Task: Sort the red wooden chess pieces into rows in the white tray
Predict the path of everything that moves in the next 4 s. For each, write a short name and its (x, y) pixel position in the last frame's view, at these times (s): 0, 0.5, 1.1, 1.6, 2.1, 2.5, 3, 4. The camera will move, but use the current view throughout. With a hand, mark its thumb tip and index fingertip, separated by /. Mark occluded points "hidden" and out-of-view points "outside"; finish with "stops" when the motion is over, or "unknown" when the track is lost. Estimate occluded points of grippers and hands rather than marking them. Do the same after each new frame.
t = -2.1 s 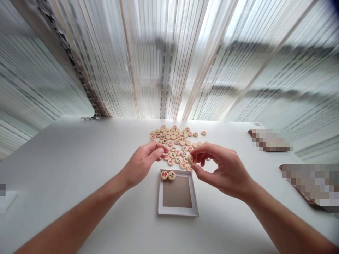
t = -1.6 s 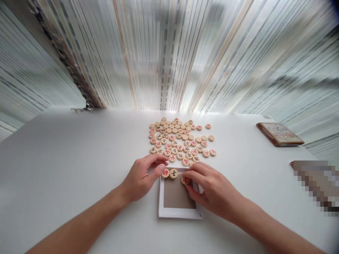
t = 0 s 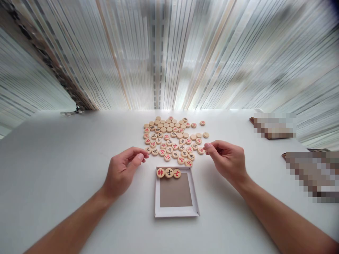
right hand: (205, 145)/(206, 154) (209, 142)/(208, 154) (216, 136)/(210, 143) (211, 138)/(207, 144) (204, 142)/(202, 149) (204, 143)/(203, 149) (211, 137)/(208, 140) (202, 139)/(196, 136)

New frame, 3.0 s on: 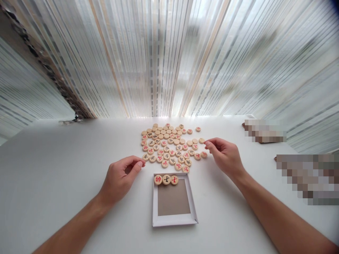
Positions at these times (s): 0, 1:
right hand: (206, 143)/(204, 146) (198, 145)/(192, 143)

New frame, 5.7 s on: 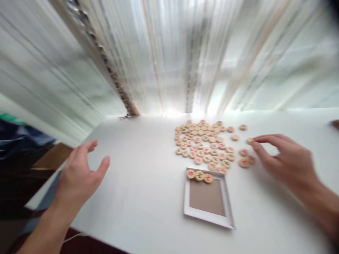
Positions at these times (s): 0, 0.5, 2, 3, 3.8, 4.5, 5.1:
round wooden chess piece with red character: (250, 141) (248, 136) (222, 148) (207, 149) (209, 150) (210, 153) (213, 150)
left hand: (107, 156)/(100, 141) (199, 136)/(200, 135) (232, 152)/(221, 149) (209, 153)/(211, 150) (214, 154)/(213, 146) (213, 154)/(214, 152) (216, 155)/(214, 146)
right hand: (256, 140)/(254, 142) (251, 141)/(242, 138) (223, 148)/(218, 149) (208, 151)/(208, 148) (209, 157)/(207, 145) (210, 158)/(210, 150) (211, 157)/(209, 144)

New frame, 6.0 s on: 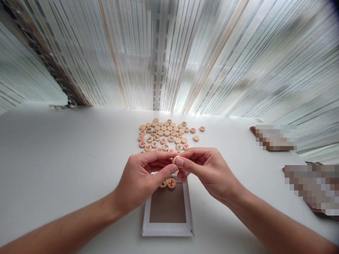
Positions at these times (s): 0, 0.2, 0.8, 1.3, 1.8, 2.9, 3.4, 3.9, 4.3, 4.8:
round wooden chess piece with red character: (177, 161) (174, 155) (175, 157) (174, 158) (175, 157) (176, 161) (178, 163) (176, 161) (178, 162) (182, 176)
left hand: (181, 168)/(183, 156) (173, 162)/(176, 152) (169, 164)/(177, 157) (177, 167)/(177, 153) (174, 163)/(175, 154) (179, 170)/(181, 156) (181, 172)/(185, 160) (177, 170)/(178, 155) (177, 169)/(180, 157) (168, 173)/(174, 161)
right hand: (174, 166)/(173, 164) (174, 163)/(170, 153) (178, 164)/(174, 155) (175, 165)/(172, 150) (174, 160)/(171, 163) (174, 168)/(169, 163) (174, 171)/(176, 172) (176, 160)/(175, 167) (178, 160)/(176, 171) (180, 186)/(175, 169)

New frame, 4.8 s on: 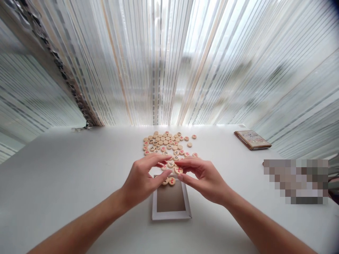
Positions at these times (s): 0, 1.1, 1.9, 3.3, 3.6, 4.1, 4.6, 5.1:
round wooden chess piece with red character: (179, 170) (173, 180) stops
left hand: (169, 168)/(172, 159) (154, 169)/(158, 169) (153, 168)/(155, 167) (145, 165)/(148, 167) stops
right hand: (178, 176)/(173, 165) (176, 183)/(171, 180) (187, 167)/(185, 166) (202, 149)/(201, 154) (201, 149)/(201, 154) (199, 151)/(199, 157) (200, 150)/(198, 156) (187, 162)/(181, 155)

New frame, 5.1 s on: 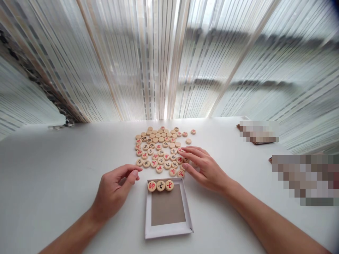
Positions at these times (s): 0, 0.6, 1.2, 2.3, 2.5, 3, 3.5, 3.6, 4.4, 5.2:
round wooden chess piece with black character: (144, 139) (144, 139) (144, 139) (143, 136) (139, 131) (164, 174) (169, 188) (171, 192) (174, 192) (178, 197)
left hand: (137, 171)/(140, 173) (134, 167)/(139, 163) (141, 153)/(146, 152) (145, 139)/(146, 135) (147, 133)/(147, 132) (168, 172)/(167, 168) (172, 188)/(174, 181) (174, 189)/(177, 183) (178, 196)/(181, 180) (181, 205)/(183, 186)
right hand: (184, 164)/(178, 155) (183, 166)/(176, 156) (187, 161)/(181, 155) (187, 160)/(182, 156) (187, 160)/(183, 156) (177, 177)/(170, 174) (168, 184)/(171, 193) (170, 188)/(172, 197) (174, 189)/(172, 193) (170, 216)/(176, 197)

